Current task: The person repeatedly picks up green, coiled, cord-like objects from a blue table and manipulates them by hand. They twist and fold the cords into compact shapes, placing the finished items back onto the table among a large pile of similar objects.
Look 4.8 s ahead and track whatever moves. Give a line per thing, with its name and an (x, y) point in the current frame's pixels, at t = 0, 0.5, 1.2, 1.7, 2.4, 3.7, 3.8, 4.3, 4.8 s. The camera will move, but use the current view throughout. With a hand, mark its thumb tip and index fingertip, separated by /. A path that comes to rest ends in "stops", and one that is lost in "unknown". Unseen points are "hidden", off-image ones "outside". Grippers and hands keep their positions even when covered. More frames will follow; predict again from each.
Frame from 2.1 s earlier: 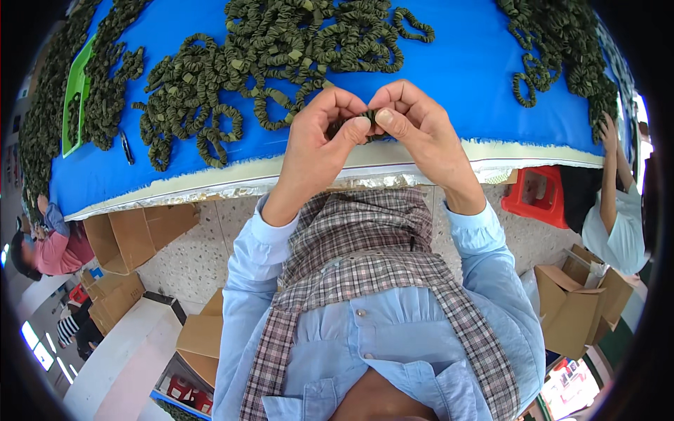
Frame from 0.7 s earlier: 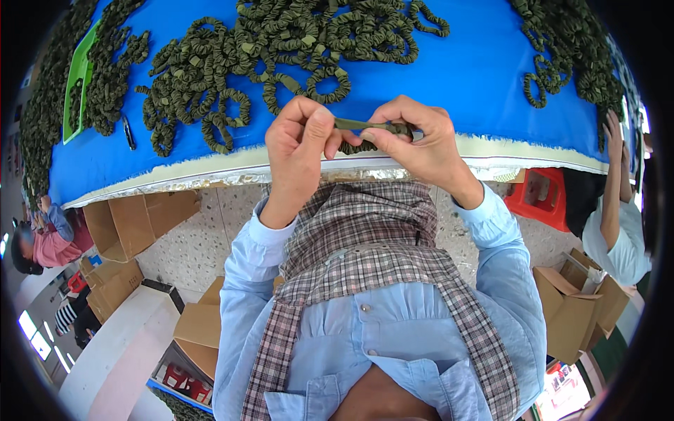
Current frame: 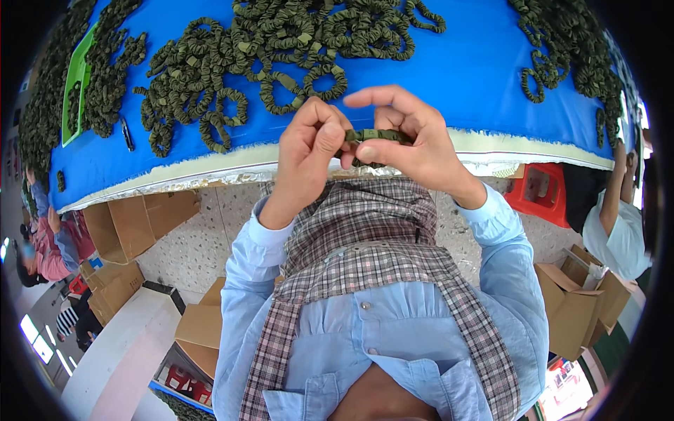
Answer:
green ruched fabric hair tie: (374, 142) (356, 140) (366, 145) (358, 141) (361, 143) (370, 74) (370, 87) (370, 102) (370, 102)
left hand: (332, 119)/(337, 129) (314, 128)/(313, 134) (330, 138)/(335, 147) (316, 134)/(323, 142) (321, 133)/(328, 143) (361, 89)/(357, 71) (358, 89)/(351, 70) (343, 93)/(350, 80) (342, 92)/(354, 82)
right hand: (364, 150)/(357, 102) (361, 141)/(358, 117) (353, 153)/(350, 137) (356, 152)/(351, 130) (363, 147)/(360, 133) (393, 79)/(406, 72) (391, 93)/(404, 84) (396, 93)/(385, 87) (395, 89)/(380, 82)

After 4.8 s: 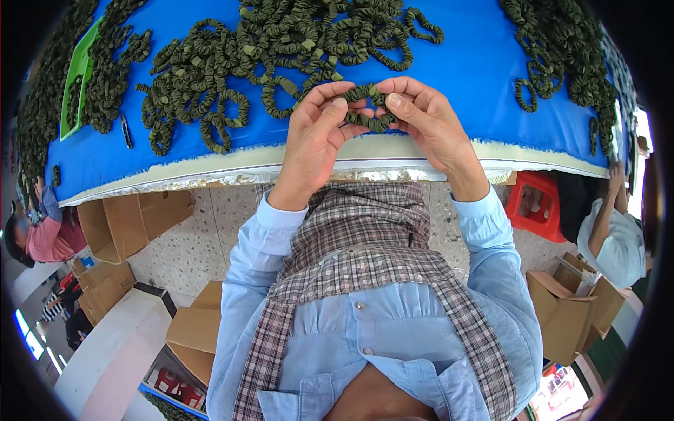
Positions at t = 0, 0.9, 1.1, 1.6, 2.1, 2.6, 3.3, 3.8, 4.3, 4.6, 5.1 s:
green ruched fabric hair tie: (368, 108) (374, 143) (378, 130) (391, 156) (379, 137) (386, 142) (360, 130) (376, 140) (384, 123) (374, 130) (372, 146)
left hand: (342, 98)/(353, 89) (297, 126)/(301, 131) (318, 110)/(326, 116) (366, 149)/(359, 144) (364, 133)/(362, 117) (361, 147)/(364, 146) (337, 125)/(344, 100) (356, 116)/(357, 118) (394, 136)/(385, 108) (387, 130)/(381, 117) (351, 134)/(365, 124)
right hand: (392, 96)/(378, 89) (454, 121)/(440, 101) (438, 94)/(422, 90) (429, 120)/(442, 155) (394, 118)/(390, 135) (417, 99)/(419, 131) (376, 123)/(367, 115) (390, 125)/(390, 126) (430, 105)/(435, 114) (417, 114)/(425, 120) (390, 145)/(392, 144)

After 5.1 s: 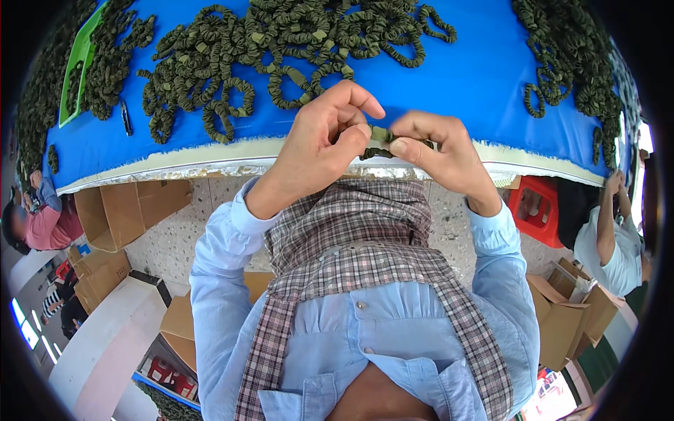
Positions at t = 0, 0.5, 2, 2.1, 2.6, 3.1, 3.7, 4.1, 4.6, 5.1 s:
left hand: (360, 129)/(376, 120) (392, 136)/(387, 131) (381, 120)/(382, 99) (376, 112)/(380, 101) (399, 139)/(394, 119) (364, 131)/(374, 114) (350, 110)/(362, 105) (385, 130)/(380, 123) (348, 141)/(368, 116) (375, 139)/(370, 131)
right hand: (400, 143)/(401, 142) (418, 120)/(421, 140) (405, 118)/(390, 130) (409, 120)/(393, 134) (429, 104)/(432, 128) (386, 135)/(394, 144) (427, 106)/(423, 134) (417, 110)/(417, 135) (407, 124)/(403, 138) (426, 111)/(423, 123)

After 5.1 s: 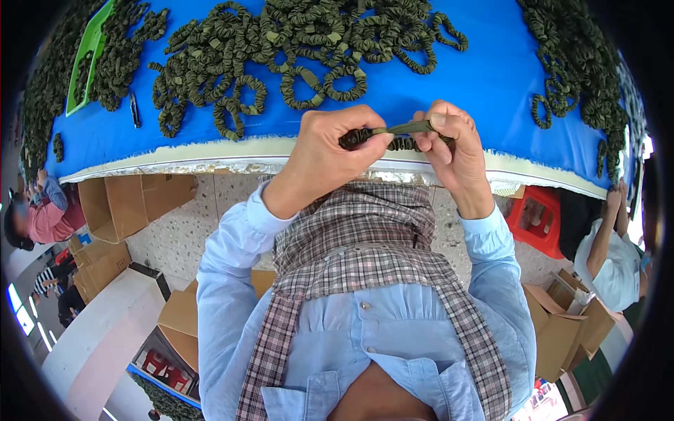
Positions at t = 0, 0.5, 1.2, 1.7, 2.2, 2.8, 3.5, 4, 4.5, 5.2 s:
green ruched fabric hair tie: (395, 135) (389, 135) (393, 135) (392, 123) (391, 116) (412, 56) (386, 59) (400, 61) (384, 71) (391, 75)
left hand: (384, 142)/(380, 135) (383, 124)/(383, 108) (405, 144)/(407, 121) (369, 103)/(367, 115) (363, 93)/(381, 92) (393, 43)/(402, 31) (355, 52)/(375, 37) (363, 33)/(382, 50) (404, 79)/(399, 64) (386, 62)/(382, 62)
right hand: (436, 117)/(432, 129) (406, 122)/(402, 142) (422, 125)/(423, 140) (438, 103)/(432, 116) (429, 86)/(428, 108) (438, 39)/(416, 52) (420, 52)/(412, 67) (441, 45)/(444, 62) (411, 59)/(421, 71) (411, 79)/(411, 80)

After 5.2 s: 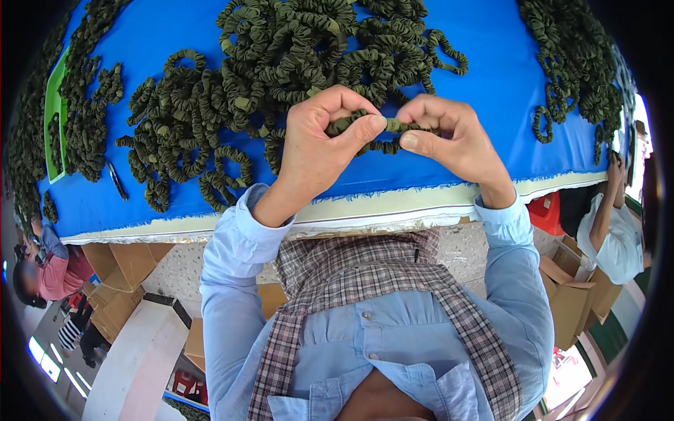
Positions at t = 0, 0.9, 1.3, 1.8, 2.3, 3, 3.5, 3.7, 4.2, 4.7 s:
green ruched fabric hair tie: (385, 132) (395, 130) (396, 134) (387, 137) (398, 130) (416, 145) (412, 185) (416, 185) (407, 174) (402, 170)
left hand: (380, 119)/(374, 117) (385, 135)/(386, 120) (359, 121)/(377, 114) (408, 157)/(399, 118) (387, 128)/(385, 122) (394, 146)/(388, 138) (377, 185)/(386, 156) (384, 185)/(399, 161) (394, 181)/(385, 170) (399, 169)/(390, 161)
right hand: (408, 134)/(408, 131) (449, 110)/(454, 122) (445, 114)/(438, 118) (423, 122)/(420, 132) (441, 116)/(438, 127) (458, 128)/(456, 140) (441, 171)/(443, 186) (446, 165)/(448, 181) (443, 154)/(444, 171) (430, 152)/(436, 168)

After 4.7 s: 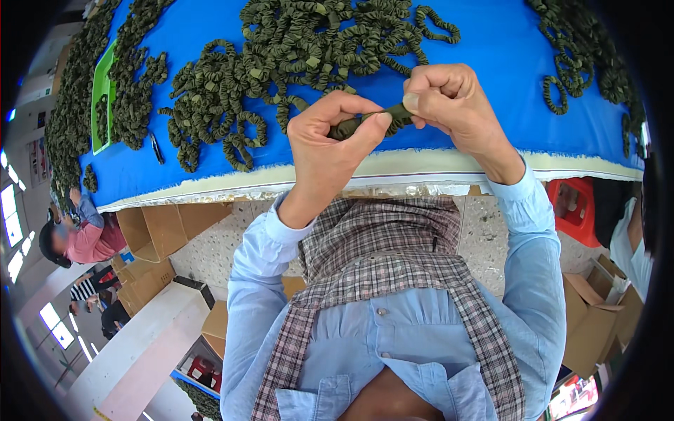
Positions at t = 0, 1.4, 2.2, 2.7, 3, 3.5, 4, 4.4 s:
green ruched fabric hair tie: (385, 118) (370, 127) (379, 120) (380, 120) (374, 127) (372, 131) stops
left hand: (383, 117)/(375, 111) (352, 116)/(360, 109) (336, 104)/(355, 102) (378, 119)/(372, 118) (349, 110)/(366, 117) (343, 112)/(364, 118) (389, 127)/(377, 112) (382, 131)/(373, 124)
right hand: (409, 98)/(420, 115) (385, 118)/(393, 128) (407, 89)/(406, 112) (399, 100)/(403, 123) (395, 96)/(397, 114) (391, 97)/(401, 121) (388, 105)/(396, 128) (391, 107)/(398, 127)

